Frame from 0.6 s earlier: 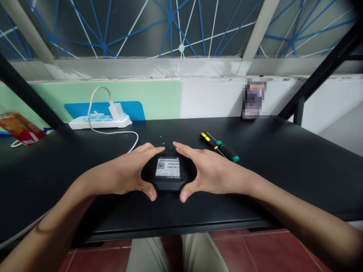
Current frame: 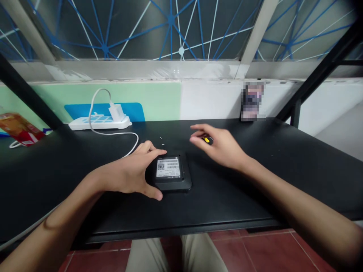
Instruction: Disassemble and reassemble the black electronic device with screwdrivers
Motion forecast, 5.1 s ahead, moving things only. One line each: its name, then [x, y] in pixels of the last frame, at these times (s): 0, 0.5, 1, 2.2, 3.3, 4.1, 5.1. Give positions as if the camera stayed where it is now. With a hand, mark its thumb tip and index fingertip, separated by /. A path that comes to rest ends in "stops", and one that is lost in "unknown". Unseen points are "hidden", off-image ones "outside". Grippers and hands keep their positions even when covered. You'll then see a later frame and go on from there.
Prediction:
black electronic device with white label: [170, 172] [179, 166] [179, 167] [179, 175] stops
yellow and black screwdriver: [207, 140] [205, 138] [203, 138] [202, 126] [199, 125] [208, 135] [209, 133]
tiny screw: hidden hidden hidden hidden [167, 143] [187, 156] [189, 153]
left hand: [163, 197]/[168, 153] [175, 188]/[176, 148] [174, 189]/[176, 149] [160, 142]/[162, 137] [154, 138]/[160, 136] [179, 165]/[184, 155] [185, 172]/[191, 158]
right hand: [192, 138]/[190, 128] [202, 136]/[204, 128] [202, 140]/[201, 134] [203, 126]/[219, 118] [207, 119]/[217, 113] [212, 126]/[216, 117] [214, 124]/[219, 114]

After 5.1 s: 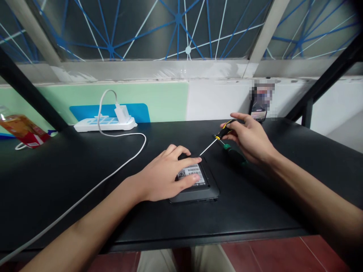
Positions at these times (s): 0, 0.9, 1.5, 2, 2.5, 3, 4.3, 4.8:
yellow and black screwdriver: [221, 134] [219, 128] [203, 133] [199, 135] [207, 130] [224, 133] [214, 143] [214, 143]
tiny screw: [171, 146] [171, 146] [171, 146] [172, 146] [180, 145] [209, 168] [208, 185] [208, 185]
left hand: [198, 177]/[203, 161] [190, 157]/[192, 157] [161, 141]/[173, 140] [162, 141]/[173, 142] [164, 142]/[173, 143] [174, 147]/[182, 149] [198, 192]/[211, 192] [206, 199]/[216, 195]
right hand: [226, 125]/[230, 115] [224, 118]/[231, 111] [208, 130]/[216, 124] [203, 133]/[211, 127] [211, 125]/[220, 119] [229, 115]/[225, 111] [214, 128]/[209, 120] [213, 128]/[208, 120]

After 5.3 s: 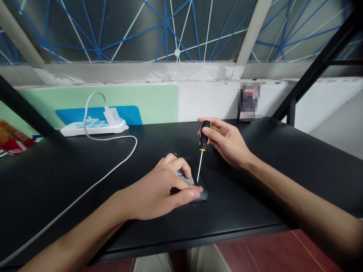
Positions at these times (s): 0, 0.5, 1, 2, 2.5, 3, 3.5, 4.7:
yellow and black screwdriver: [203, 144] [208, 132] [201, 131] [192, 143] [187, 151] [191, 148] [192, 146] [209, 132]
tiny screw: [175, 154] [175, 154] [175, 154] [166, 171] [164, 184] [165, 185] [165, 185] hidden
left hand: [198, 194]/[201, 201] [183, 162]/[191, 172] [170, 145]/[171, 147] [161, 138]/[165, 147] [161, 137]/[167, 151] [167, 145]/[168, 156] [169, 146]/[169, 157] [181, 209]/[178, 151]
right hand: [202, 128]/[198, 120] [211, 118]/[213, 112] [205, 123]/[210, 115] [198, 129]/[197, 123] [193, 137]/[191, 128] [196, 135]/[195, 122] [196, 132]/[196, 120] [214, 118]/[217, 103]

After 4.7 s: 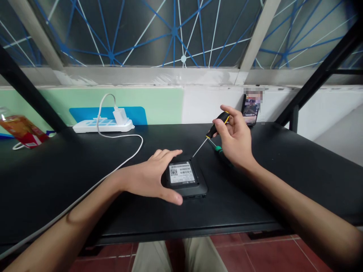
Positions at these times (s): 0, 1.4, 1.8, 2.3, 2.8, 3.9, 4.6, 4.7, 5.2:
yellow and black screwdriver: [211, 134] [211, 136] [211, 134] [212, 135] [212, 136] [213, 137] [213, 136] [213, 136] [212, 144]
left hand: [182, 203]/[181, 150] [176, 207]/[187, 154] [176, 206]/[186, 154] [179, 207]/[186, 155] [177, 207]/[186, 155] [178, 207]/[186, 155] [178, 206]/[186, 155] [178, 205]/[186, 155] [178, 197]/[182, 151]
right hand: [216, 121]/[220, 107] [215, 127]/[219, 113] [217, 127]/[223, 107] [226, 122]/[223, 107] [224, 122]/[219, 111] [218, 122]/[219, 114] [217, 124]/[220, 111] [218, 123]/[223, 110] [212, 127]/[212, 115]

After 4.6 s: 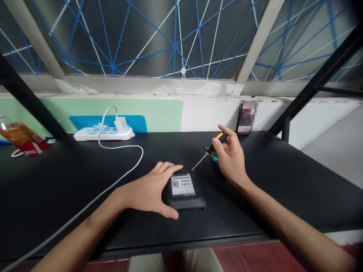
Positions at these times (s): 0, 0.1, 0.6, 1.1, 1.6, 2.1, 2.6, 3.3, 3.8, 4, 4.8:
yellow and black screwdriver: [210, 150] [211, 149] [209, 158] [209, 158] [208, 158] [207, 158] [207, 157] [207, 157] [206, 158] [206, 158] [209, 160]
left hand: [177, 219]/[184, 167] [177, 217]/[184, 167] [177, 209]/[181, 163] stops
right hand: [214, 139]/[217, 126] [215, 138]/[220, 125] [209, 143]/[209, 130] [210, 143]/[210, 130] [216, 141]/[210, 129] [216, 141]/[210, 128] [214, 140]/[208, 132] [215, 141]/[209, 129] [214, 141]/[208, 131] [210, 143]/[208, 131] [207, 144]/[209, 132]

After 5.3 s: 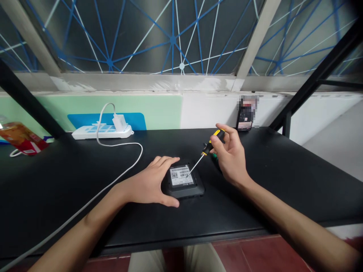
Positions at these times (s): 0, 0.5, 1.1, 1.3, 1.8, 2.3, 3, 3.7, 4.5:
yellow and black screwdriver: [206, 150] [192, 158] [192, 157] [191, 157] [191, 156] [191, 156] [191, 157] [192, 157] [199, 149]
right hand: [211, 136]/[216, 126] [195, 150]/[203, 138] [203, 143]/[197, 134] [202, 144]/[197, 133] [203, 142]/[197, 132] [205, 144]/[197, 131] [205, 143]/[198, 130] [203, 144]/[198, 131] [201, 142]/[206, 128]

